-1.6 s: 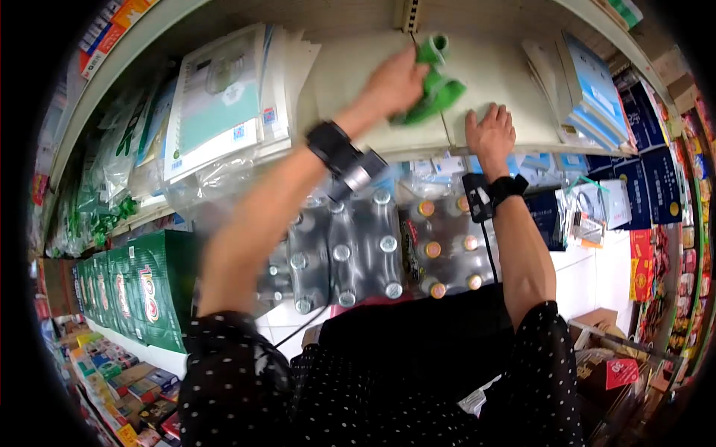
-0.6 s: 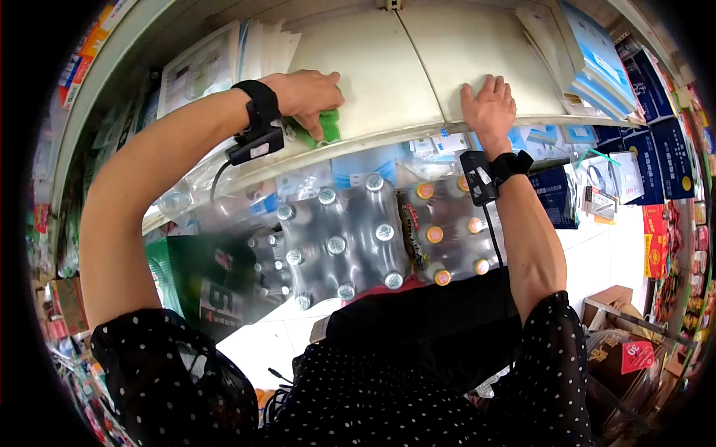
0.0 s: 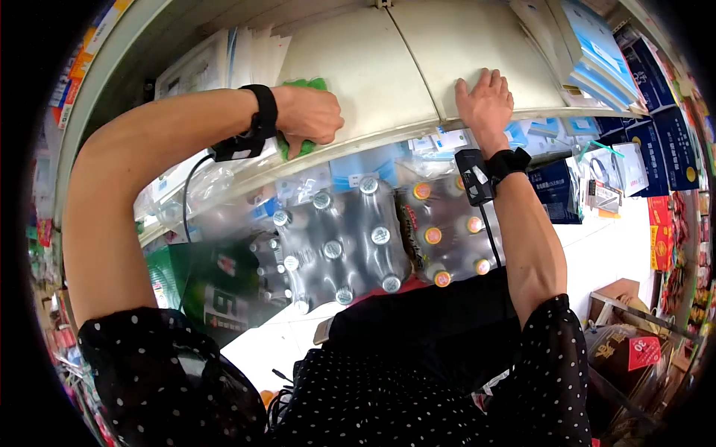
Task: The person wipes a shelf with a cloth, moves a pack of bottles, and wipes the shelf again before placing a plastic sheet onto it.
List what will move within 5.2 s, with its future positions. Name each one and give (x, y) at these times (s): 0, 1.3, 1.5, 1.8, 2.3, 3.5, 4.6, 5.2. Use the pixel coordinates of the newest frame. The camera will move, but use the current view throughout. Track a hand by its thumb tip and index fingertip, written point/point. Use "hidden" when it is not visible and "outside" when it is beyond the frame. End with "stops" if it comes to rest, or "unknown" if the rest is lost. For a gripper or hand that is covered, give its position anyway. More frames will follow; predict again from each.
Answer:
green cleaning cloth: (302, 112) (330, 126) (329, 112) (328, 106) (346, 26) (370, 114) (356, 106) (314, 38)
left hand: (288, 155)/(306, 131) (350, 125)/(334, 111) (329, 132)/(329, 105) (344, 113)/(334, 91) (355, 30)/(340, 15) (353, 125)/(371, 118) (346, 131)/(363, 110) (323, 50)/(301, 33)

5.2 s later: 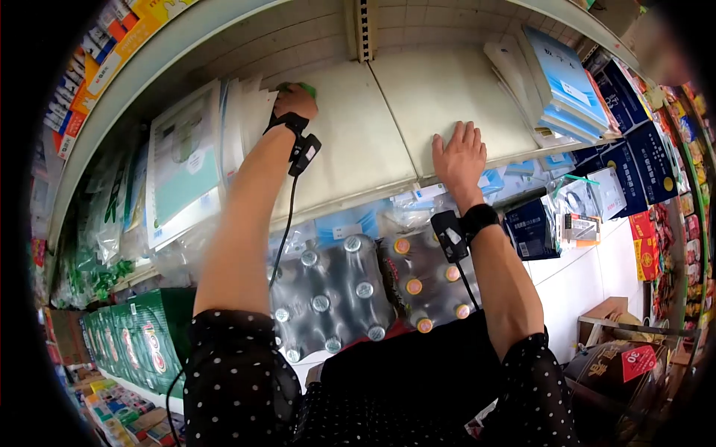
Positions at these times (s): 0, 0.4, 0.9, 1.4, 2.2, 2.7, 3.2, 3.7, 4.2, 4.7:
green cleaning cloth: (300, 92) (300, 75) (307, 90) (311, 187) (413, 172) (472, 159) (527, 216) (468, 156) (398, 140) (425, 71)
left hand: (308, 104)/(288, 86) (311, 84)/(286, 69) (317, 98)/(293, 89) (325, 175)/(293, 187) (420, 161)/(396, 167) (459, 129)/(486, 144) (514, 195)/(523, 174) (467, 137)/(466, 126) (396, 165)/(399, 128) (430, 83)/(419, 58)
right hand: (439, 138)/(463, 122) (440, 137)/(464, 122) (442, 138)/(465, 123) (440, 138)/(464, 123) (439, 136)/(460, 124) (520, 183)/(509, 170) (554, 252)/(544, 237) (576, 261)/(569, 249) (572, 236)/(564, 226) (556, 221)/(546, 215)

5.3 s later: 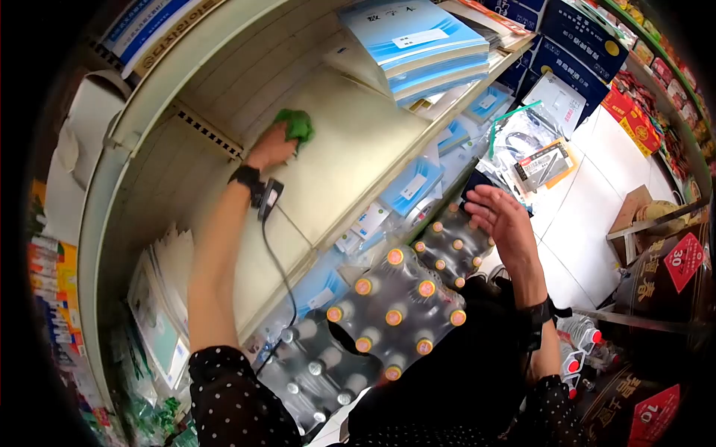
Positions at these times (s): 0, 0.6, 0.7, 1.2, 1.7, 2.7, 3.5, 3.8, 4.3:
green cleaning cloth: (295, 125) (281, 146) (277, 139) (270, 136) (271, 132) (343, 102) (329, 187) (393, 123) (376, 155)
left hand: (296, 138)/(296, 129) (294, 158)/(271, 139) (289, 146)/(264, 135) (281, 141)/(267, 159) (277, 136)/(269, 131) (345, 110)/(353, 95) (303, 205)/(346, 183) (378, 149)/(410, 127) (354, 164)/(391, 154)
right hand: (493, 192)/(476, 189) (373, 139)/(383, 118) (368, 140)/(380, 117) (367, 140)/(382, 119) (369, 139)/(381, 117) (369, 135)/(386, 107) (367, 132)/(386, 105) (386, 154)/(398, 123) (404, 140)/(411, 117)

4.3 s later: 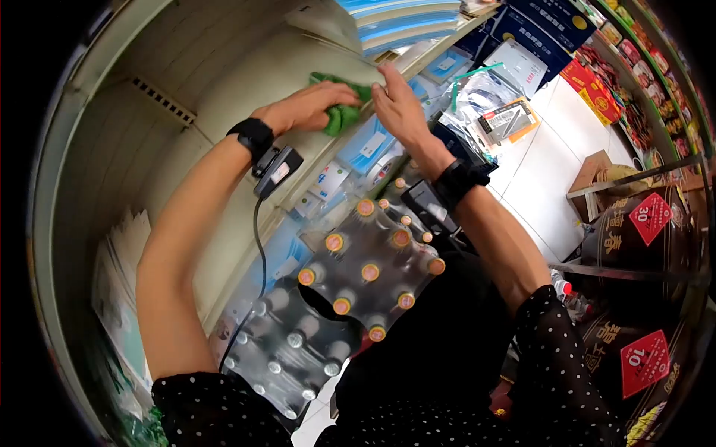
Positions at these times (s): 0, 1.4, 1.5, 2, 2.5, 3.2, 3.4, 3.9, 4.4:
green cleaning cloth: (341, 104) (235, 281) (245, 268) (253, 245) (237, 281) (279, 211) (294, 171) (388, 98) (377, 120)
left hand: (318, 114)/(358, 103) (226, 296)/(221, 272) (234, 282)/(229, 259) (245, 265)/(239, 240) (229, 291)/(227, 262) (278, 208)/(279, 183) (280, 177)/(292, 144) (368, 103)/(371, 94) (351, 125)/(363, 111)
right hand: (372, 87)/(379, 67) (453, 131)/(439, 121) (452, 133)/(437, 124) (473, 139)/(463, 130) (470, 139)/(455, 130) (508, 131)/(493, 122) (501, 132)/(484, 122) (494, 132)/(476, 124) (499, 134)/(482, 127)

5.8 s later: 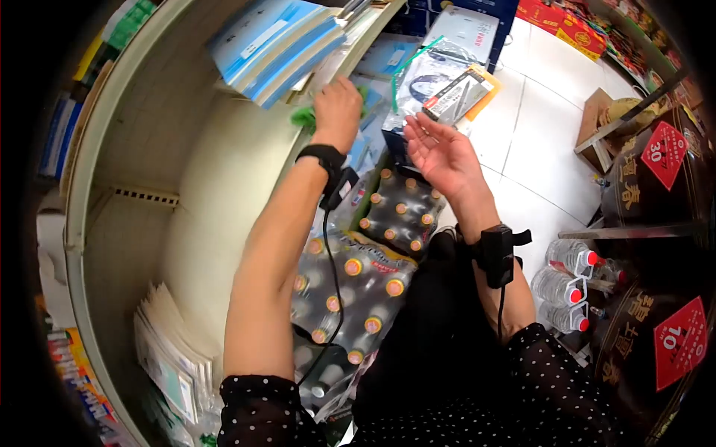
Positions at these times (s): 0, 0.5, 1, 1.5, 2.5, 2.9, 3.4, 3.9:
green cleaning cloth: (315, 113) (296, 230) (271, 178) (346, 126) (406, 31) (400, 53) (378, 39) (389, 30)
left hand: (345, 103)/(343, 88) (278, 243)/(280, 229) (268, 200)/(265, 168) (327, 134)/(329, 128) (397, 35)/(399, 26) (391, 60)/(389, 51) (381, 55)/(379, 48) (390, 49)/(388, 39)
right hand: (428, 120)/(415, 116) (454, 130)/(439, 124) (467, 132)/(450, 123) (467, 127)/(453, 121) (473, 122)/(457, 115) (480, 121)/(465, 111) stops

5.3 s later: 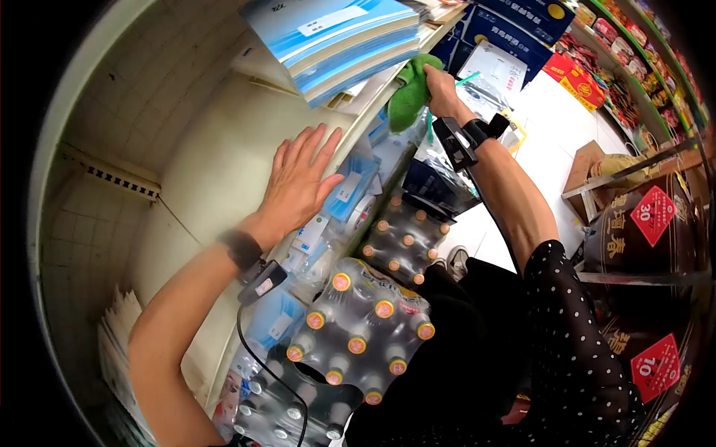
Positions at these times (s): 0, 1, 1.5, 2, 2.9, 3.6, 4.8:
green cleaning cloth: (411, 92) (341, 210) (314, 282) (302, 238) (257, 323) (470, 219) (356, 350)
left hand: (336, 177)/(334, 136) (328, 172)/(332, 134) (326, 170)/(326, 136) (227, 292)/(219, 259) (235, 293)/(223, 257) (236, 296)/(224, 258) (317, 370)/(306, 350)
right hand: (415, 73)/(417, 72) (327, 165)/(325, 173) (283, 254)/(285, 247) (304, 263)/(293, 246) (277, 317)/(270, 311) (487, 202)/(473, 181) (375, 337)/(358, 310)

